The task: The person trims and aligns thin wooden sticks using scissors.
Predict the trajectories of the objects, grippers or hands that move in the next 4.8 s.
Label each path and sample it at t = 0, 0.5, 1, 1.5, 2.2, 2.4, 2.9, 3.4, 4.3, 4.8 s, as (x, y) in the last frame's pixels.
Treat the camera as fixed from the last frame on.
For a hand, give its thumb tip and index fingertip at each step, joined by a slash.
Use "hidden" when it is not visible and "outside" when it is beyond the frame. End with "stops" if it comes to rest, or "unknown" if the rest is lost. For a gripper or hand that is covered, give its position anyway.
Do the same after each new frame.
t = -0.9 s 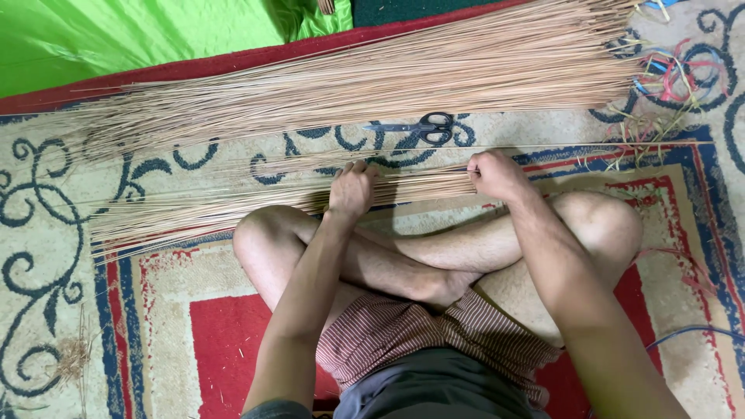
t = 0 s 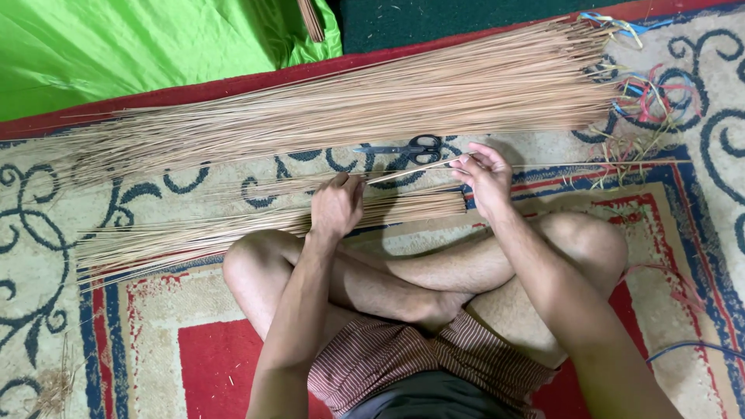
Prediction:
small bunch of thin wooden sticks: (407, 171) (407, 173) (405, 176) (392, 199) (396, 194) (395, 199) (397, 197) (402, 188) (405, 200) (409, 201)
left hand: (361, 187)/(361, 187) (355, 194)/(356, 195) (355, 199)/(357, 200) (374, 206)/(374, 208) (366, 199)/(364, 200) (370, 203)/(368, 203) (365, 201)/(365, 206) (357, 196)/(357, 195) (373, 206)/(374, 206) (372, 200)/(372, 203)
right hand: (462, 156)/(470, 142) (467, 153)/(472, 143) (469, 154)/(474, 145) (410, 202)/(401, 188) (424, 201)/(420, 193) (417, 203)/(414, 201) (421, 205)/(418, 200) (441, 190)/(442, 191) (418, 213)/(418, 213) (419, 212)/(420, 212)

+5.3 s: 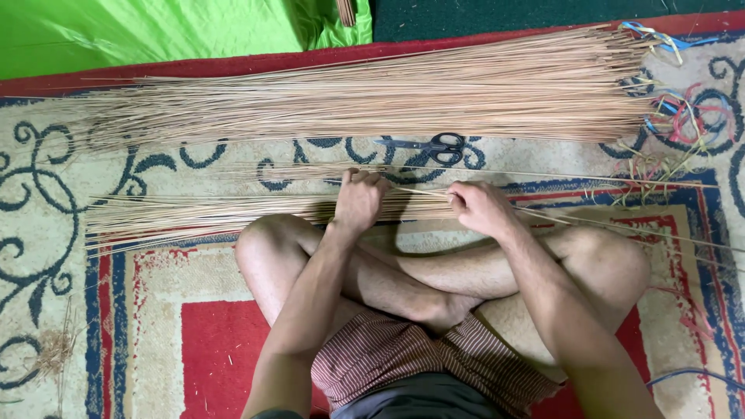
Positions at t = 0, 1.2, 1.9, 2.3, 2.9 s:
black-handled scissors: (428, 145) (428, 145) (431, 152) (406, 161) (382, 161)
small bunch of thin wooden sticks: (440, 194) (454, 207) (438, 207) stops
left hand: (383, 191)/(384, 192) (368, 172)/(367, 155) (375, 176)/(377, 164) (380, 176)/(382, 166) (386, 176)/(392, 168)
right hand: (452, 201)/(451, 204) (422, 194)/(418, 199) (451, 171)/(456, 159) (400, 185)/(427, 160) (389, 176)/(411, 152)

